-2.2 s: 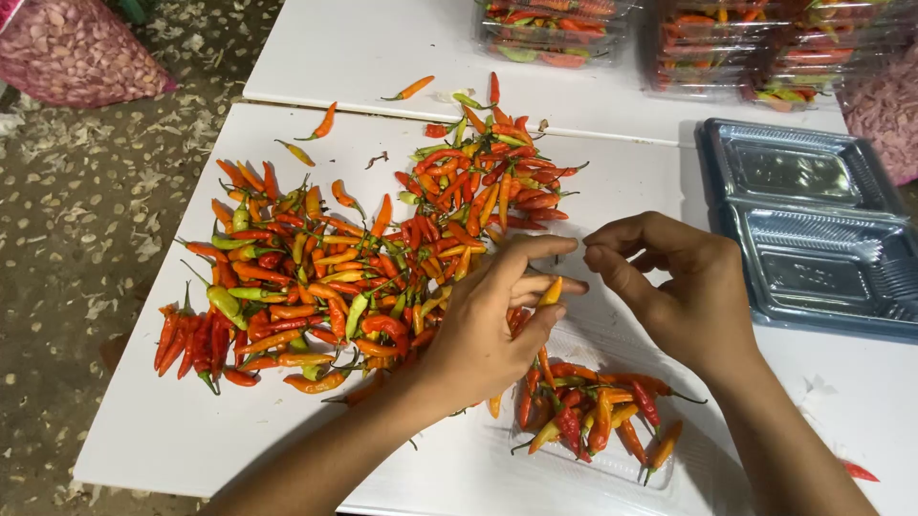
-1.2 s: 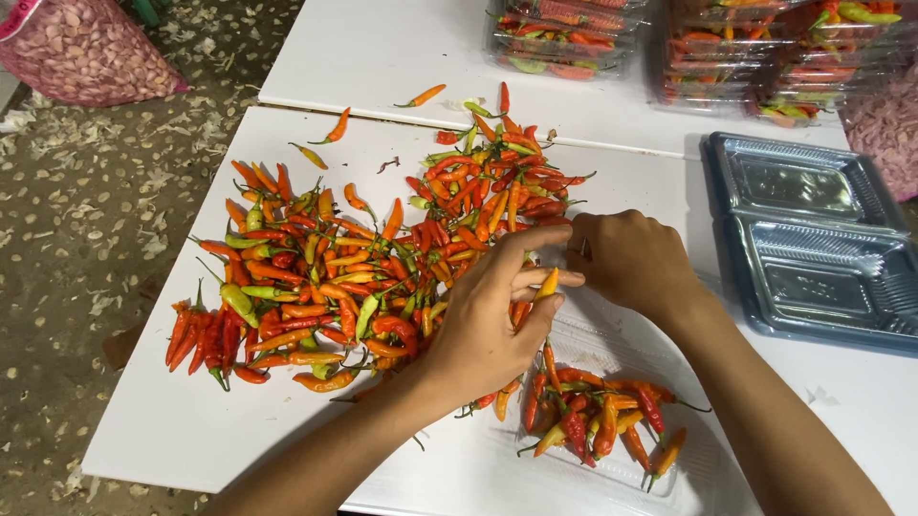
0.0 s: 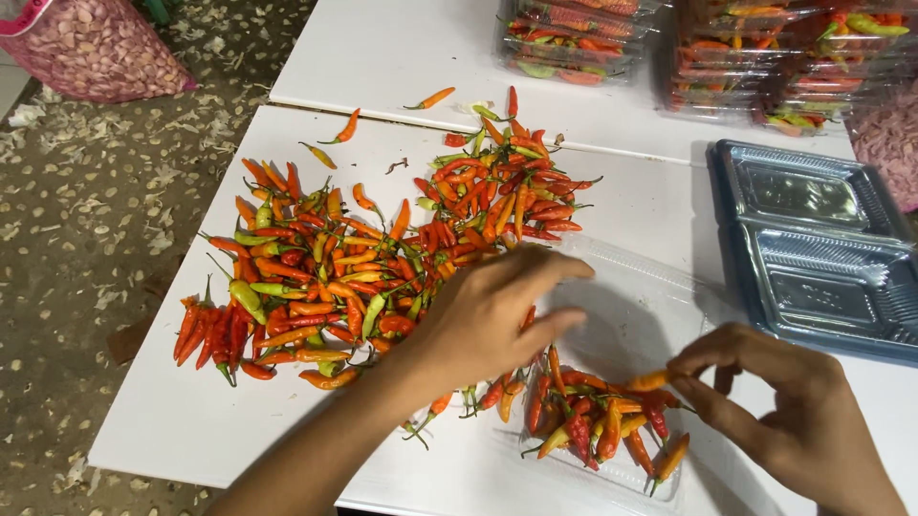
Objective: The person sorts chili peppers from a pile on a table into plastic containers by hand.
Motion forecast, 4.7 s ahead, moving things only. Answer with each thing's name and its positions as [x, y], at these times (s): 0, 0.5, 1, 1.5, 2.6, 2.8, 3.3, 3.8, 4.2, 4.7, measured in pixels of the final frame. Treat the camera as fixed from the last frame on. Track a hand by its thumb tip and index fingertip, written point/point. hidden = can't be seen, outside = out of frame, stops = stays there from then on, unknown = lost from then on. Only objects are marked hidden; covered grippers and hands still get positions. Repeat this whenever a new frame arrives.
handful of mixed chilies: hidden hidden [464, 171] [466, 168] [476, 175] [480, 179] [437, 166] [429, 177] [455, 165] [568, 304]
left hand: [583, 314]/[582, 275] [479, 202]/[473, 133] [439, 190]/[460, 161] [449, 181]/[468, 153] [484, 192]/[469, 151] [481, 195]/[470, 154] [444, 191]/[438, 175] [430, 191]/[434, 179] [479, 184]/[483, 172] [601, 332]/[604, 313]
right hand: [674, 394]/[668, 377] [667, 428]/[649, 396] [675, 420]/[663, 390] [673, 416]/[659, 389] [677, 419]/[660, 392] [673, 419]/[662, 391] [678, 425]/[666, 397] [677, 424]/[662, 393] [679, 410]/[663, 387] [622, 335]/[623, 314]

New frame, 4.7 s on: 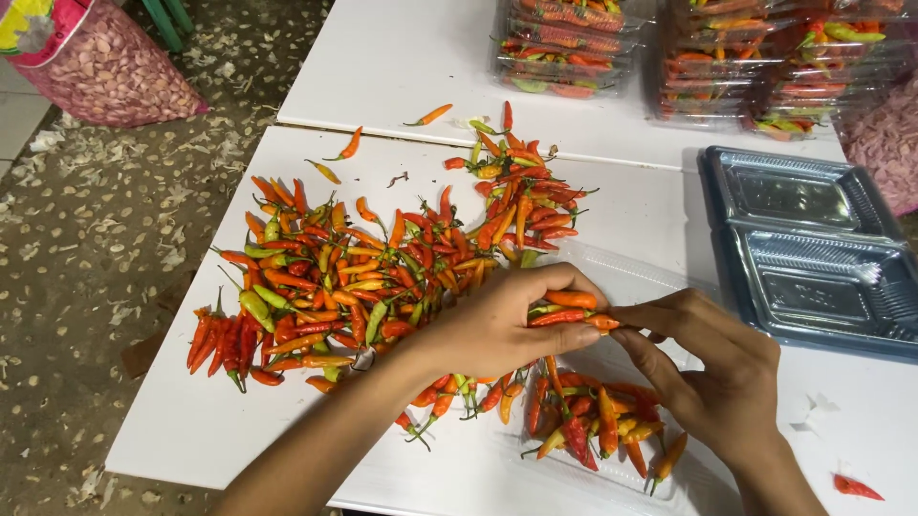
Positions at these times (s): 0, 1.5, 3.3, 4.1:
handful of mixed chilies: [564, 308] [550, 321] [532, 292] [534, 308]
short orange chili: [602, 322] [601, 337] hidden [855, 473]
left hand: [596, 334]/[599, 317] [587, 334]/[603, 328] [561, 287]/[572, 294] [569, 303]/[581, 325]
right hand: [616, 337]/[617, 317] [635, 378]/[640, 330] [759, 440]/[758, 401] [654, 393]/[655, 363]

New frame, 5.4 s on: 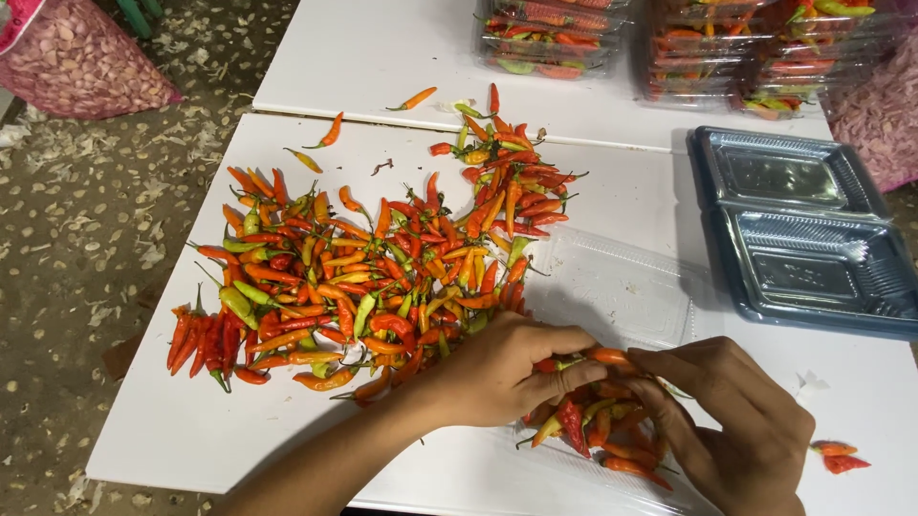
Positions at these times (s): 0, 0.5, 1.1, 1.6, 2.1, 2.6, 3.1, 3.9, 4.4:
handful of mixed chilies: [552, 364] [541, 329] [558, 335] [546, 333] [546, 320] [547, 324] [550, 335] [569, 342] [536, 346]
orange chili with green stem: [610, 357] [633, 399] hidden hidden hidden hidden hidden hidden hidden
small yellow-green chili: hidden hidden [590, 347] [617, 355] [638, 447] hidden hidden hidden hidden
slim green chili: hidden hidden hidden hidden hidden [584, 350] [586, 370] [637, 448] [632, 439]
long pale green chili: hidden hidden hidden hidden hidden hidden hidden [592, 341] [615, 355]
left hand: [601, 371]/[580, 373] [579, 341]/[592, 349] [585, 346]/[616, 323] [583, 340]/[611, 333] [563, 340]/[600, 303] [582, 339]/[602, 297] [587, 346]/[614, 323] [582, 345]/[618, 329] [593, 355]/[590, 350]
right hand: [633, 385]/[635, 355] [655, 417]/[651, 387] [639, 400]/[631, 363] [636, 372]/[624, 351] [661, 458]/[645, 428] [640, 387]/[624, 354] [615, 378]/[608, 355] [662, 457]/[640, 431] [626, 385]/[629, 334]

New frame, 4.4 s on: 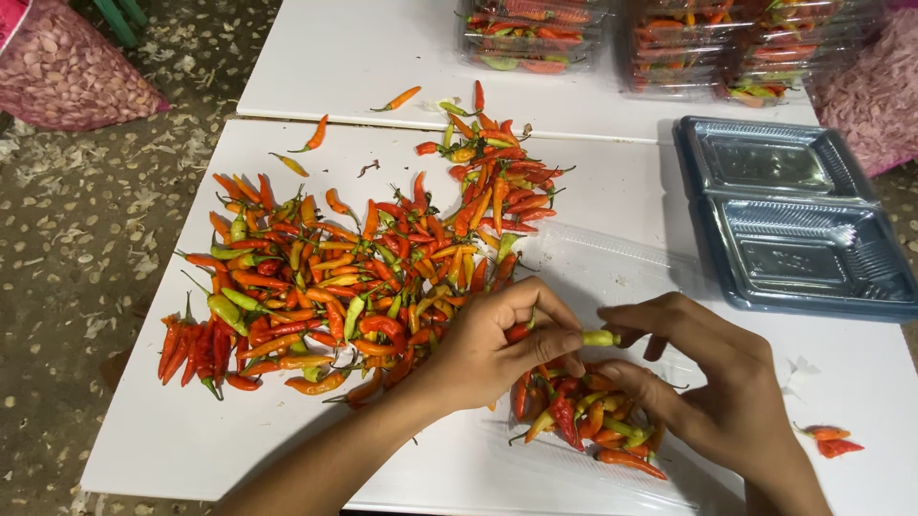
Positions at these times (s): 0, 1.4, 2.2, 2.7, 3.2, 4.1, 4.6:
long pale green chili: [597, 338] [656, 350] [650, 340] [649, 336] [643, 339] [615, 392] [615, 390]
red chili: hidden [536, 299] [551, 329] [556, 315] [541, 344] [558, 372] [574, 362]
left hand: [575, 340]/[573, 335] [544, 307]/[559, 253] [559, 346]/[596, 308] [563, 329]/[578, 313] [561, 320]/[557, 315] [540, 300]/[574, 270] [551, 340]/[595, 291]
right hand: [608, 368]/[610, 317] [676, 353]/[674, 335] [670, 340]/[665, 328] [663, 338]/[661, 324] [658, 340]/[656, 329] [605, 367]/[598, 336] [547, 393]/[550, 390]

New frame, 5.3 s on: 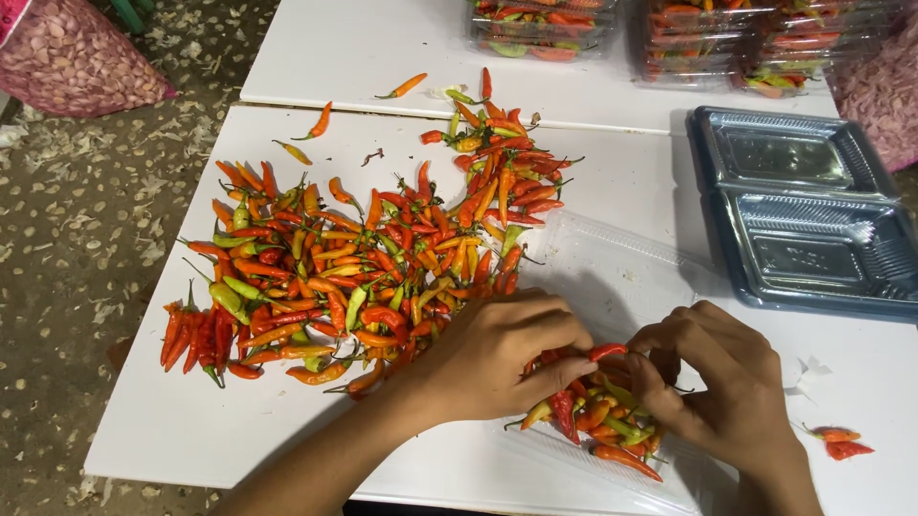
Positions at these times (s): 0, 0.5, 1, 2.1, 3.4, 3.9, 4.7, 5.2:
red chili: [607, 351] [633, 368] hidden hidden hidden hidden hidden hidden
slender yellow-orange chili: hidden hidden hidden hidden [579, 297] [646, 284] [628, 346] hidden
small bunch of yellow-orange chilies: hidden hidden hidden [344, 258] [544, 288] [528, 273] [519, 272] [519, 272]
left hand: [591, 358]/[579, 355] [593, 413]/[593, 370] [533, 336]/[539, 287] [348, 279]/[369, 231] [569, 311]/[579, 296] [549, 294]/[554, 271] [545, 294]/[546, 266] [546, 287]/[555, 294]
right hand: [636, 354]/[642, 353] [672, 383]/[669, 378] [650, 388]/[650, 363] [698, 366]/[689, 342] [594, 314]/[596, 297] [669, 297]/[683, 284] [653, 326]/[652, 314] [593, 369]/[592, 355]

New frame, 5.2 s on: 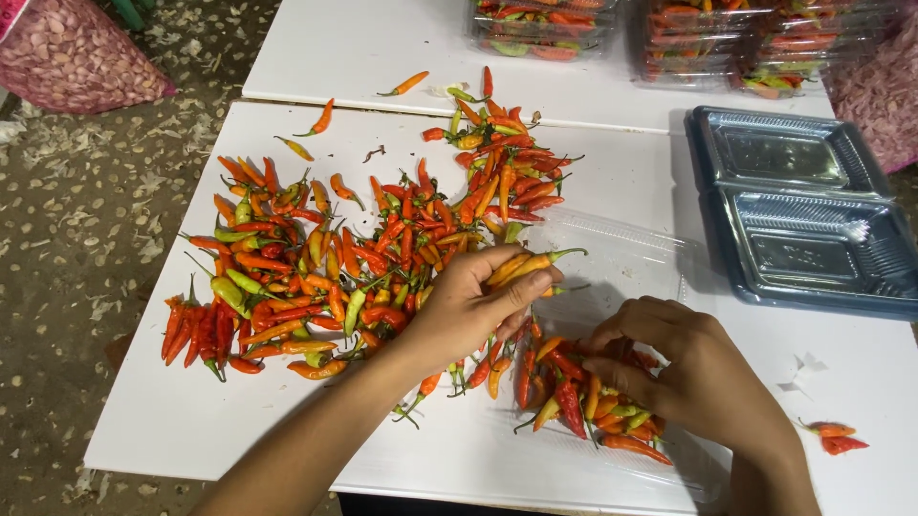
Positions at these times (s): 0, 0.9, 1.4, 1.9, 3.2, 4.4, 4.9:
small bunch of yellow-orange chilies: [519, 267] [557, 333] [560, 336] [637, 288] [708, 270] [662, 378] [655, 384]
tapered orange-red chili: hidden hidden hidden [539, 320] [581, 365] [583, 344] [605, 362]
left hand: [546, 280]/[555, 289] [583, 362]/[562, 336] [594, 365]/[545, 358] [524, 306]/[567, 284] [580, 361]/[586, 357] [568, 342]/[583, 300] [590, 359]/[587, 334]
right hand: [592, 363]/[591, 349] [606, 333]/[581, 313] [603, 346]/[582, 314] [651, 300]/[658, 275] [704, 288]/[728, 257] [694, 401]/[690, 363] [730, 409]/[744, 364]

